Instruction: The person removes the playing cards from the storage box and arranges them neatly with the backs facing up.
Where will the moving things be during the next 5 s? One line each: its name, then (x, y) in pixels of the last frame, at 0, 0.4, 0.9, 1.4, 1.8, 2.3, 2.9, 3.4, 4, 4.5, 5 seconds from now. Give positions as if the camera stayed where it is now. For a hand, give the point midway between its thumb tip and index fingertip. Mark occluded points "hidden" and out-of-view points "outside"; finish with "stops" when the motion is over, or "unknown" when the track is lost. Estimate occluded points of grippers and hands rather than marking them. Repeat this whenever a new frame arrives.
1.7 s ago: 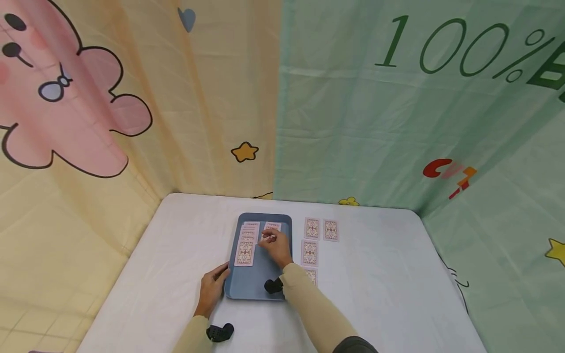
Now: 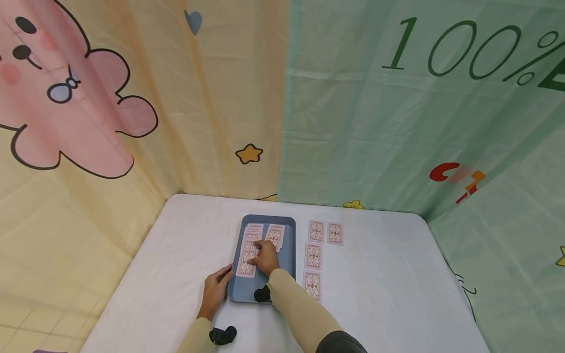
pink-backed playing card: (247, 264) (246, 267) (246, 269) (247, 268) (253, 264) (268, 258) (286, 250) (309, 247) (333, 255) (339, 261) (340, 261)
right hand: (248, 255) (246, 258) (246, 260) (247, 255) (253, 251) (268, 245) (288, 238) (310, 236) (334, 243) (340, 250) (341, 250)

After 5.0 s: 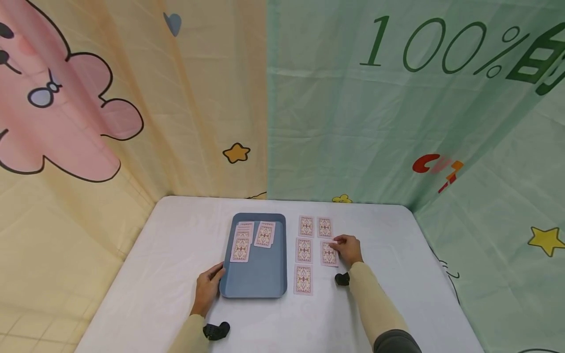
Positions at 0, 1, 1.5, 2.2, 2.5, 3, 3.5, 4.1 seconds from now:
right hand: (331, 244) (285, 233) (255, 238) (243, 242) (243, 242) stops

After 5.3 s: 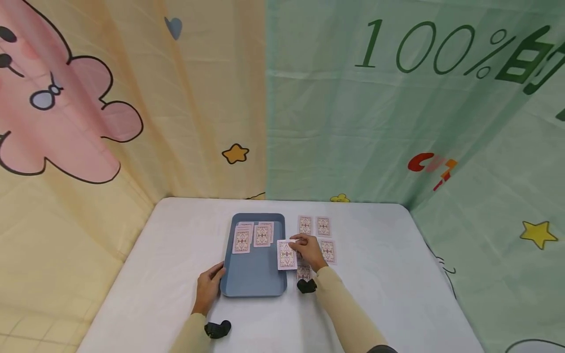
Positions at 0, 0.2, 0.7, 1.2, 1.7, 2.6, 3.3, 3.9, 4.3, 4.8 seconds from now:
pink-backed playing card: (287, 255) (301, 258) (322, 269) (328, 276) stops
right hand: (288, 242) (302, 246) (323, 256) (329, 266) (329, 269) (326, 258) (282, 238) (256, 231) (248, 234) (243, 234)

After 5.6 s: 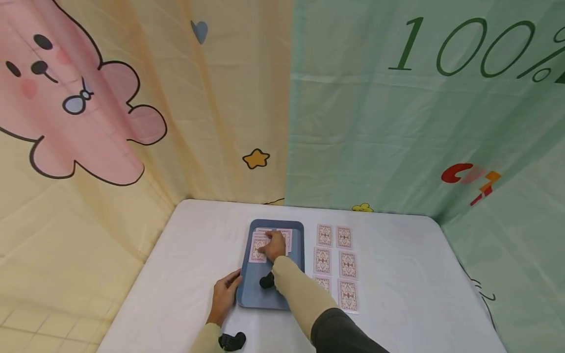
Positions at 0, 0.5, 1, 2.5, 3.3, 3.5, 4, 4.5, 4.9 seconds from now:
pink-backed playing card: (258, 251) (258, 252) (258, 252) (323, 235) (358, 234) (363, 236) (367, 240) stops
right hand: (259, 243) (259, 245) (259, 241) (325, 224) (361, 224) (366, 228) (372, 232) (373, 233) (368, 232)

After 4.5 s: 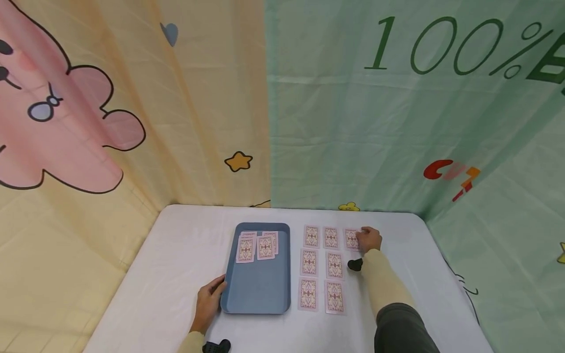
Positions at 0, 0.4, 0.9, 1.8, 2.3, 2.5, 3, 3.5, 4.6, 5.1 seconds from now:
right hand: (359, 233) (353, 231) (324, 230) (272, 236) (257, 239) (253, 241) (246, 243) (246, 245) (244, 249) (246, 244)

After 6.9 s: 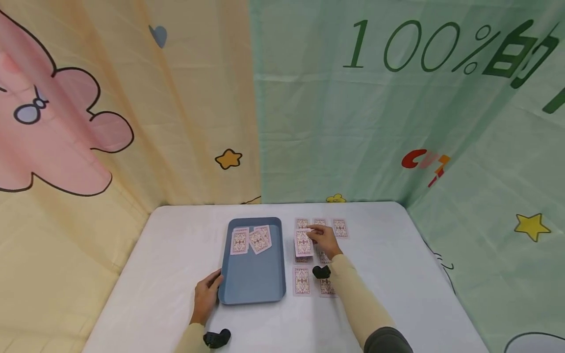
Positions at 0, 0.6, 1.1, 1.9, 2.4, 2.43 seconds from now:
pink-backed playing card: (304, 244) (334, 246) (346, 251) stops
right hand: (305, 231) (337, 235) (348, 241) (352, 245) (340, 239) (338, 238)

